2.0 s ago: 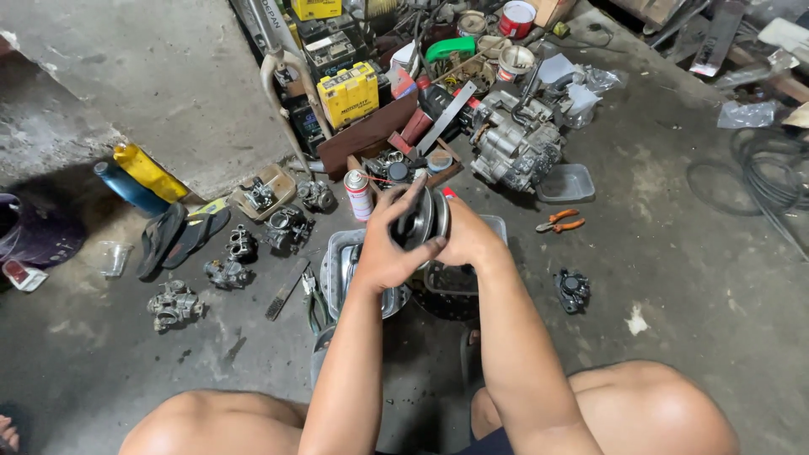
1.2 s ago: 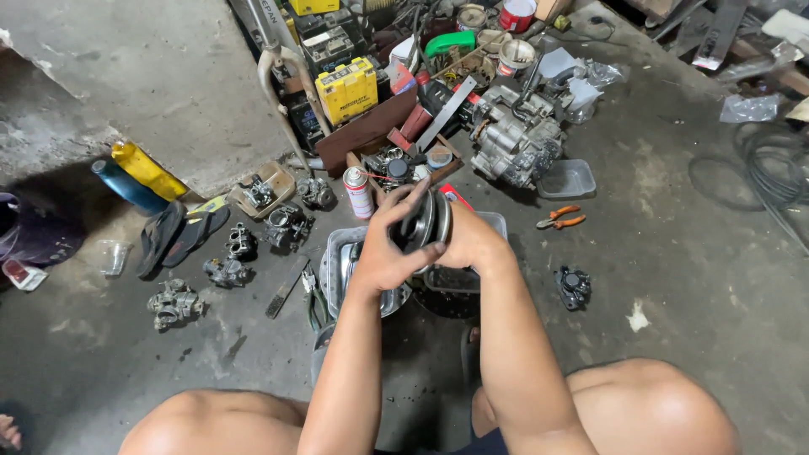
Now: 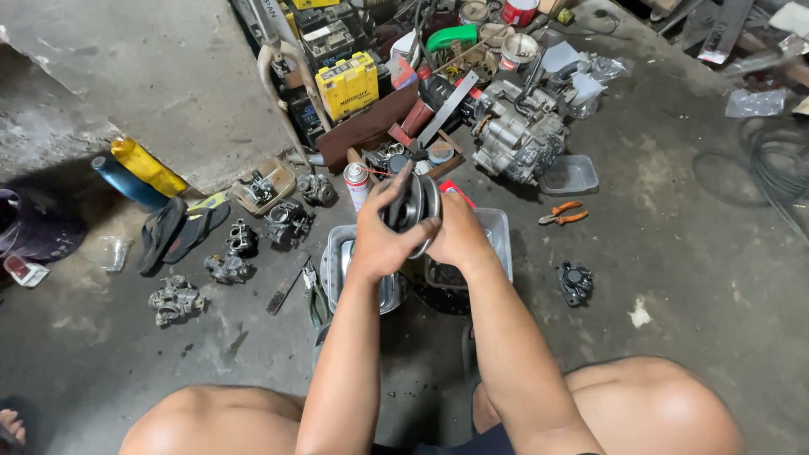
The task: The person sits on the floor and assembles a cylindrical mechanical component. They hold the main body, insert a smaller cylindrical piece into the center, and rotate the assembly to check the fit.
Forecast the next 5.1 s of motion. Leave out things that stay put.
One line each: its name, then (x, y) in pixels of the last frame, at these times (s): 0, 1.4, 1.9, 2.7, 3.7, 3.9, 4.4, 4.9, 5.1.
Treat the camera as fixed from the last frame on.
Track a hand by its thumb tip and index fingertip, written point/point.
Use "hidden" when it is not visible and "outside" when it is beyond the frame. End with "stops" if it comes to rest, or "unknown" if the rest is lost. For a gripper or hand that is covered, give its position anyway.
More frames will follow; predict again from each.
round metal pulley assembly: (415, 212) (411, 213) (410, 213) (415, 222) (414, 227) (403, 217) (392, 210) (399, 213) (403, 216)
left hand: (439, 224)/(416, 173) (430, 223)/(417, 180) (435, 224)/(408, 180) (435, 243)/(416, 179) (436, 253)/(420, 185) (424, 222)/(402, 183) (382, 197)/(372, 159) (398, 233)/(400, 213) (397, 216)/(405, 170)
right hand: (426, 221)/(412, 221) (417, 228)/(413, 227) (420, 225)/(415, 229) (427, 239)/(412, 229) (421, 249)/(404, 234) (419, 221)/(411, 228) (415, 239)/(416, 177) (397, 211)/(412, 220) (405, 212)/(421, 218)

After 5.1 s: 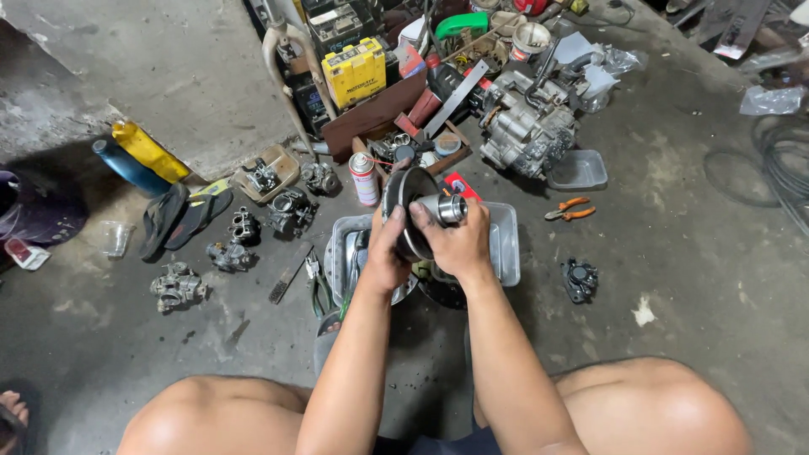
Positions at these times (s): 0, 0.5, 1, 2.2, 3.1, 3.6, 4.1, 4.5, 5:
round metal pulley assembly: (412, 212) (413, 225) (409, 215) (428, 225) (429, 226) (416, 207) (422, 222) (412, 207) (423, 220)
left hand: (407, 213)/(415, 166) (382, 186)/(427, 191) (397, 209)/(424, 205) (453, 273)/(424, 174) (448, 258)/(432, 173) (439, 207)/(405, 156) (444, 248)/(426, 176) (434, 201)/(407, 169) (443, 240)/(422, 172)
right hand: (414, 208)/(429, 215) (405, 237)/(442, 226) (414, 212)/(431, 231) (467, 197)/(440, 213) (428, 238)/(422, 219) (432, 201)/(425, 201) (423, 247)/(411, 222) (429, 196)/(423, 210) (420, 243)/(416, 225)

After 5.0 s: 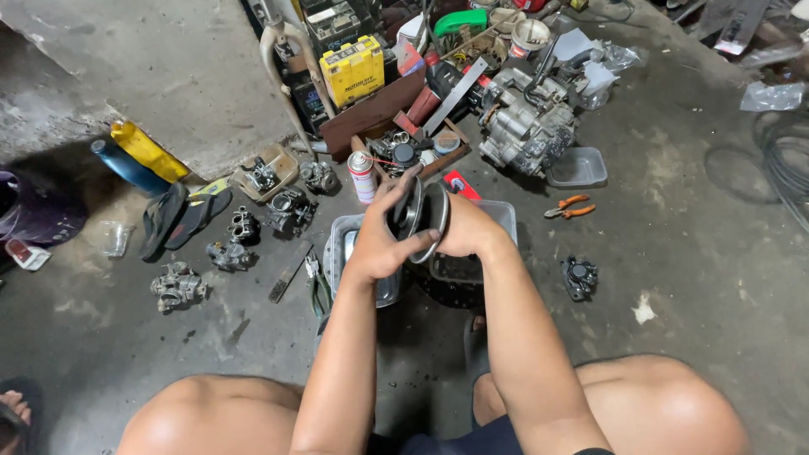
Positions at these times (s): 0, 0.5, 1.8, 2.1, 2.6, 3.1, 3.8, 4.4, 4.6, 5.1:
round metal pulley assembly: (421, 217) (408, 205) (416, 197) (422, 219) (408, 207) (417, 214) (404, 202) (398, 206) (397, 207) (402, 210)
left hand: (441, 237)/(419, 169) (417, 192)/(393, 162) (437, 193)/(404, 152) (442, 243)/(422, 173) (433, 203)/(399, 168) (430, 224)/(411, 183) (414, 180)/(392, 156) (404, 200)/(378, 165) (401, 198)/(381, 168) (406, 202)/(395, 173)
right hand: (418, 240)/(415, 222) (421, 191)/(421, 200) (434, 189)/(434, 198) (421, 245)/(416, 234) (422, 206)/(421, 213) (417, 235)/(419, 226) (430, 188)/(418, 175) (416, 187)/(425, 207) (419, 188)/(421, 193) (419, 226)/(424, 195)

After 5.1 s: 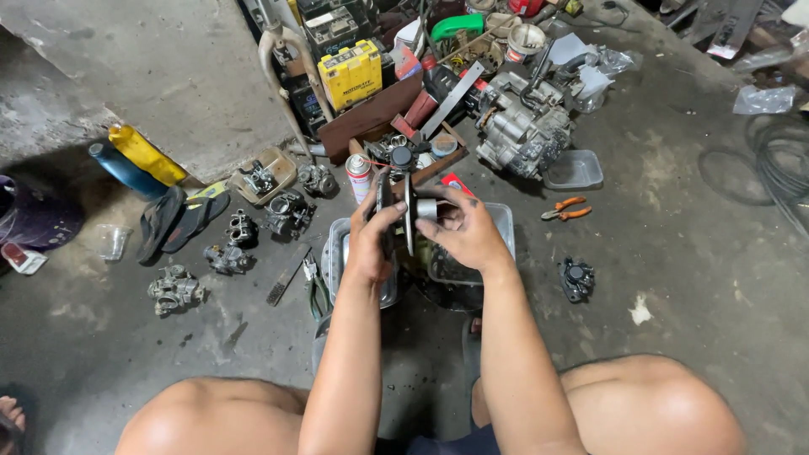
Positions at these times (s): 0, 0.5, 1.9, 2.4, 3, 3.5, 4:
round metal pulley assembly: (399, 212) (398, 213) (388, 218) (397, 228) (409, 241) (411, 247) (398, 242)
short flanged metal sleeve: (426, 210) (427, 213) (468, 211) (456, 201) (477, 209) (475, 230) (475, 234)
left hand: (403, 204)/(393, 175) (397, 208)/(393, 182) (376, 204)/(380, 196) (357, 215)/(390, 202) (365, 224)/(404, 210) (367, 235)/(404, 213) (355, 229)/(395, 206)
right hand: (416, 228)/(421, 198) (408, 236)/(417, 199) (443, 227)/(445, 191) (484, 194)/(449, 177) (506, 204)/(482, 175) (509, 227)/(486, 200) (476, 250)/(471, 206)

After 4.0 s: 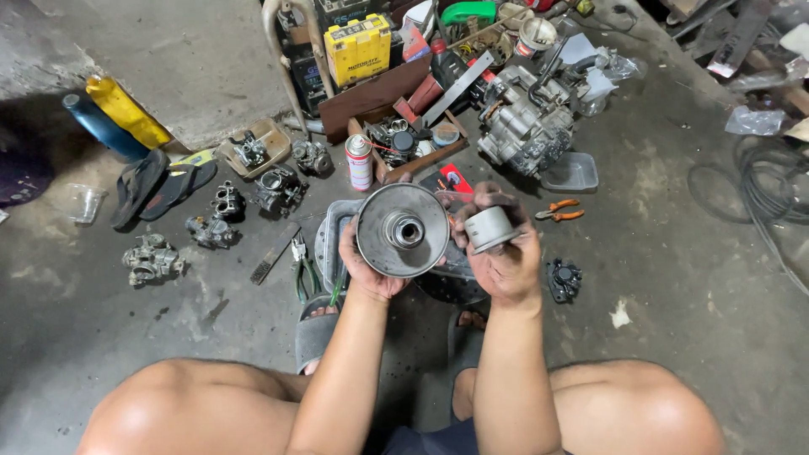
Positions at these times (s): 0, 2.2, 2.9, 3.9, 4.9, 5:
round metal pulley assembly: (402, 230) (410, 231) (415, 232) (407, 223) (425, 222) (426, 221)
short flanged metal sleeve: (489, 229) (451, 228) (469, 231) (486, 214) hidden hidden
left hand: (359, 212)/(401, 192) (373, 205)/(414, 191) (375, 206)/(416, 195) (368, 203)/(421, 201) (411, 200)/(403, 171) (423, 209)/(405, 169)
right hand: (490, 245)/(486, 200) (471, 227)/(478, 212) (477, 227)/(497, 226) (476, 214)/(495, 187) (431, 238)/(450, 199) (432, 238)/(451, 200)

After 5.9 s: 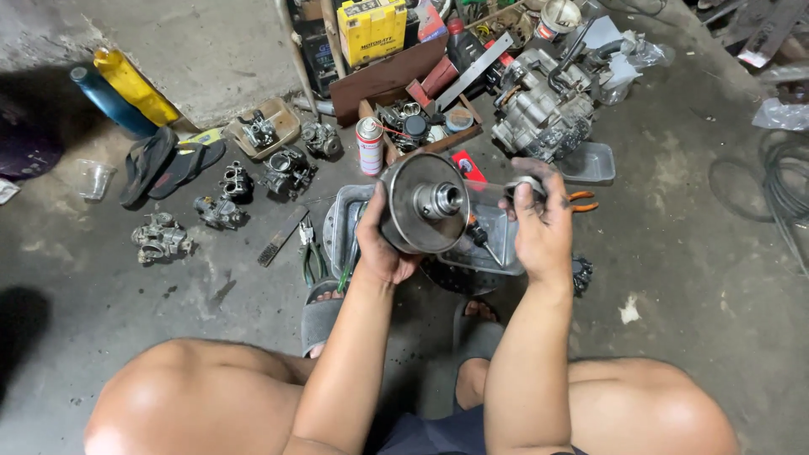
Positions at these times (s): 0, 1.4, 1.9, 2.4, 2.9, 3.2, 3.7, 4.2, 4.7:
round metal pulley assembly: (425, 203) (353, 179) (362, 188) (385, 191) (449, 212) (460, 219) (467, 234) (456, 261) (442, 270)
short flanged metal sleeve: (525, 192) hidden hidden hidden (386, 249) stops
left hand: (371, 180)/(418, 174) (295, 165)/(360, 159) (318, 168)/(381, 168) (337, 165)/(397, 168) (404, 188)/(440, 189) (421, 200)/(456, 204) (423, 191)/(481, 204) (414, 195)/(474, 216) (402, 200)/(457, 220)
right hand: (522, 185)/(520, 163) (371, 248)/(387, 217) (378, 251)/(389, 214) (502, 201)/(500, 187) (435, 222)/(467, 189) (454, 227)/(480, 198) (520, 205)/(505, 188) (510, 204)/(497, 234) (473, 235)/(473, 232)

